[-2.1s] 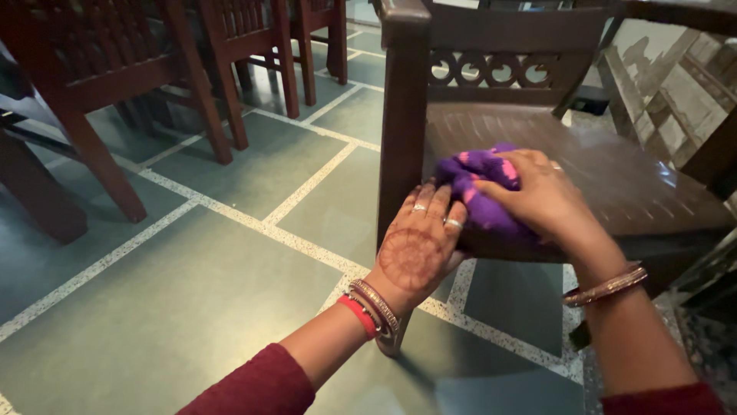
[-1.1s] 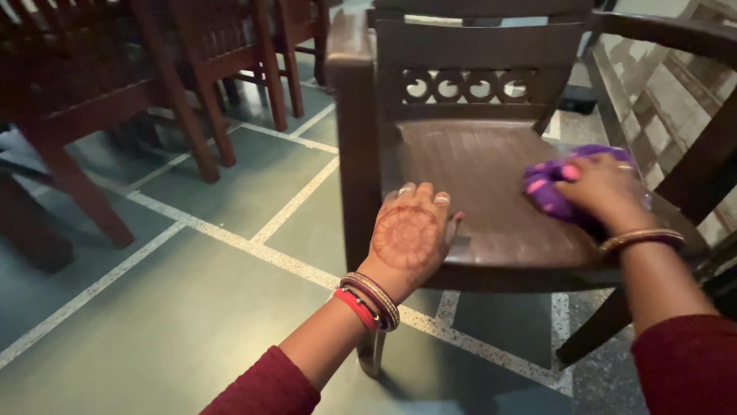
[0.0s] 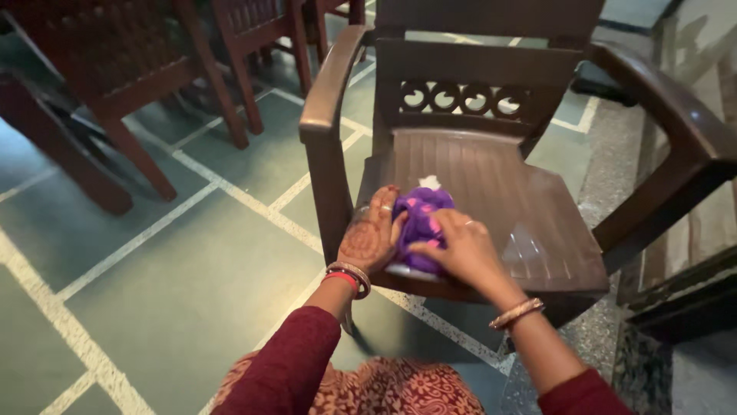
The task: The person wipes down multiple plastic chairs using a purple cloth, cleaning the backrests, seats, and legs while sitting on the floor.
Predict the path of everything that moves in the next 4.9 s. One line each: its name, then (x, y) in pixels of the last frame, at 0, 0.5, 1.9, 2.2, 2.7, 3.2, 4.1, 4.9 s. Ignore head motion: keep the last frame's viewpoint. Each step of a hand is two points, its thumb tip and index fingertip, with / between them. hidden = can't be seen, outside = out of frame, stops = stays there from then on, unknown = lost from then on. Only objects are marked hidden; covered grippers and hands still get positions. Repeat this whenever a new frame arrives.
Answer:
purple cloth with pink spots: (421, 228) (409, 195) (498, 215) outside (519, 208) (430, 230) (429, 187) (422, 186)
left hand: (404, 217)/(396, 189) (408, 221)/(389, 178) (423, 233)/(414, 196) (420, 232)/(408, 197) (413, 229)/(402, 195) (377, 212)/(381, 180) (414, 229)/(408, 192) (415, 221)/(397, 185)
right hand: (414, 249)/(436, 218) (415, 218)/(413, 186) (532, 208)/(531, 187) (603, 192)/(618, 160) (518, 250)/(518, 231) (428, 246)/(458, 181) (430, 201)/(445, 173) (427, 194)/(431, 166)

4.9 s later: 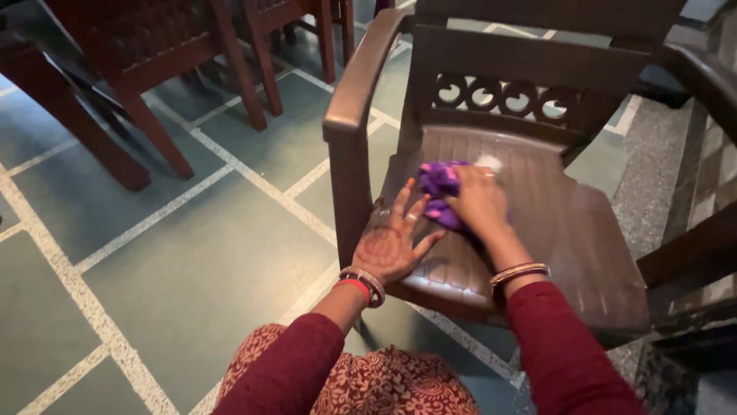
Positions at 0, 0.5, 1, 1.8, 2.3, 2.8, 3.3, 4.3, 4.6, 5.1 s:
purple cloth with pink spots: (447, 193) (446, 248) (515, 211) (538, 294) (555, 188) (455, 241) (446, 142) (513, 267) (481, 228) (459, 155)
left hand: (440, 236)/(423, 195) (428, 226)/(418, 195) (436, 232)/(423, 198) (439, 245)/(435, 213) (436, 244)/(433, 220) (428, 203)/(429, 180) (447, 228)/(438, 193) (439, 222)/(437, 195) (429, 213)/(433, 183) (433, 220)/(433, 190)
right hand: (451, 202)/(458, 172) (429, 248)/(451, 208) (510, 212)/(534, 181) (540, 295)/(553, 255) (544, 182)/(557, 157) (439, 250)/(445, 218) (425, 138)/(438, 120) (493, 293)/(490, 250) (445, 233)/(452, 208) (431, 154)/(441, 136)

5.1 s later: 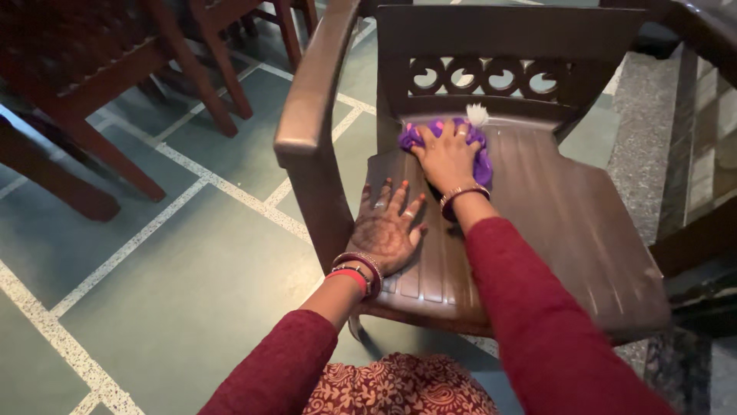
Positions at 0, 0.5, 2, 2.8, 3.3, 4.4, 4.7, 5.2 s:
purple cloth with pink spots: (444, 148) (537, 147) (444, 159) (598, 309) (549, 185) (462, 198) (443, 130) (591, 149)
left hand: (423, 229)/(419, 194) (423, 229)/(421, 197) (427, 225)/(423, 187) (433, 229)/(425, 202) (436, 234)/(425, 201) (430, 218)/(415, 175) stops
right hand: (413, 150)/(422, 129) (500, 150)/(516, 126) (408, 158)/(420, 139) (560, 342)/(562, 292) (509, 189)/(513, 175) (419, 211)/(425, 193) (405, 130)/(416, 117) (563, 133)/(571, 126)

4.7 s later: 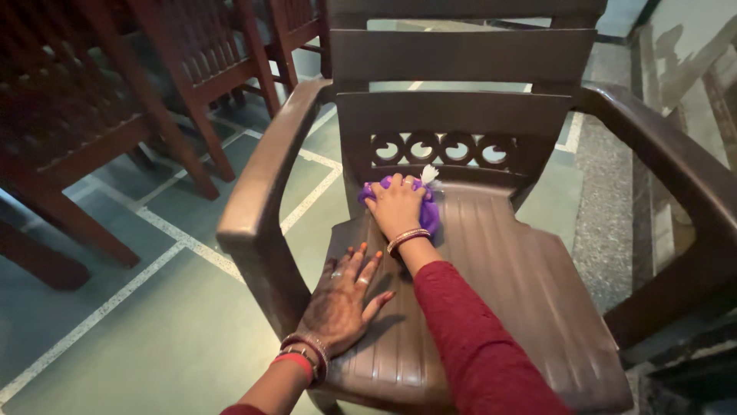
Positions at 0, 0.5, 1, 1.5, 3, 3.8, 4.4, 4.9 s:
purple cloth with pink spots: (403, 202) (544, 215) (443, 395) (390, 258) (549, 341) (472, 344) (354, 392) (303, 356)
brown plastic armchair: (455, 251) (455, 251) (455, 251) (455, 251) (455, 251) (455, 251) (451, 314) (438, 275)
left hand: (389, 297)/(375, 252) (389, 293)/(374, 254) (367, 277)/(356, 245) (371, 280)/(353, 242) (379, 328)/(379, 301) (378, 324)/(378, 304) (305, 386)/(318, 363) (274, 317)/(288, 297)
right hand: (367, 203)/(377, 190) (517, 201)/(524, 194) (421, 407)/(414, 359) (357, 258)/(361, 241) (533, 329)/(556, 302) (430, 332)/(447, 314) (307, 410)/(318, 384) (279, 404)/(286, 375)

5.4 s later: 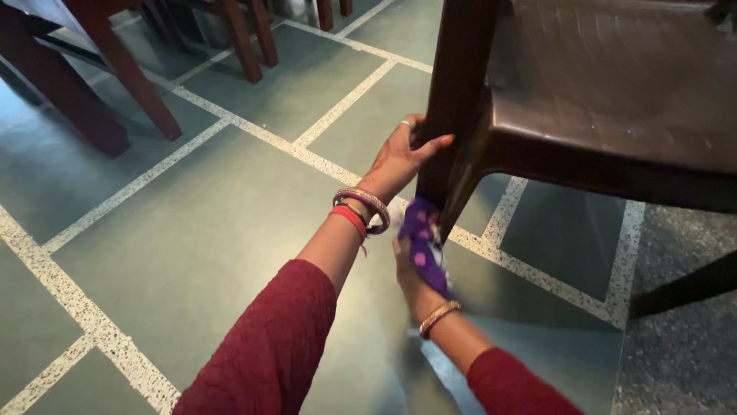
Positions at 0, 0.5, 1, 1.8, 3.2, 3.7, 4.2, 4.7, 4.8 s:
purple cloth with pink spots: (423, 244) (452, 237) (458, 180) (475, 157) (661, 168) (621, 230) (595, 271) (577, 299) (575, 298)
brown plastic armchair: (587, 86) (596, 77) (573, 90) (553, 76) (596, 62) (568, 64) (553, 73) (572, 75) (564, 70)
left hand: (447, 138)/(432, 120) (435, 148)/(426, 135) (408, 115)/(431, 136) (403, 113)/(428, 147) (557, 167)/(601, 125) (408, 97)/(437, 51) (566, 190)/(628, 131) (584, 208)/(625, 126) (606, 203)/(621, 118)
right hand: (420, 264)/(413, 240) (421, 270)/(414, 255) (420, 225)/(417, 212) (421, 214)/(417, 181) (671, 175)/(694, 155) unknown

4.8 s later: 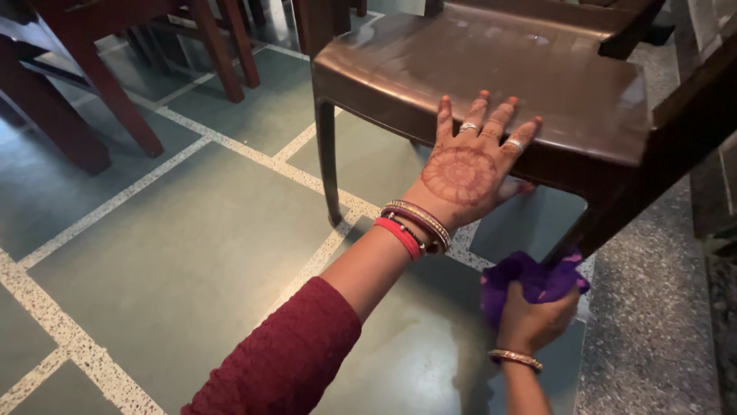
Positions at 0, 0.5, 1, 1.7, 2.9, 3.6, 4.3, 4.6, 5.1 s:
purple cloth with pink spots: (532, 286) (518, 170) (446, 261) (538, 89) (567, 98) (489, 201) (485, 165) (410, 160) (429, 138)
brown plastic armchair: (507, 81) (444, 60) (457, 70) (441, 71) (458, 66) (458, 67) (453, 65) (442, 59) (442, 58)
left hand: (534, 187)/(538, 114) (526, 157)/(514, 102) (484, 181)/(506, 126) (496, 150)/(490, 108) (494, 139)/(492, 96) (497, 138)/(491, 88) (528, 132)/(456, 48) (438, 78)/(386, 44) (419, 98)/(369, 43)
right hand: (516, 281)/(574, 280) (466, 175)/(520, 161) (421, 284)/(436, 248) (520, 135)/(565, 77) (516, 124)/(605, 106) (481, 191)/(514, 174) (432, 176)/(487, 162) (397, 166)/(442, 137) (439, 141)/(466, 104)

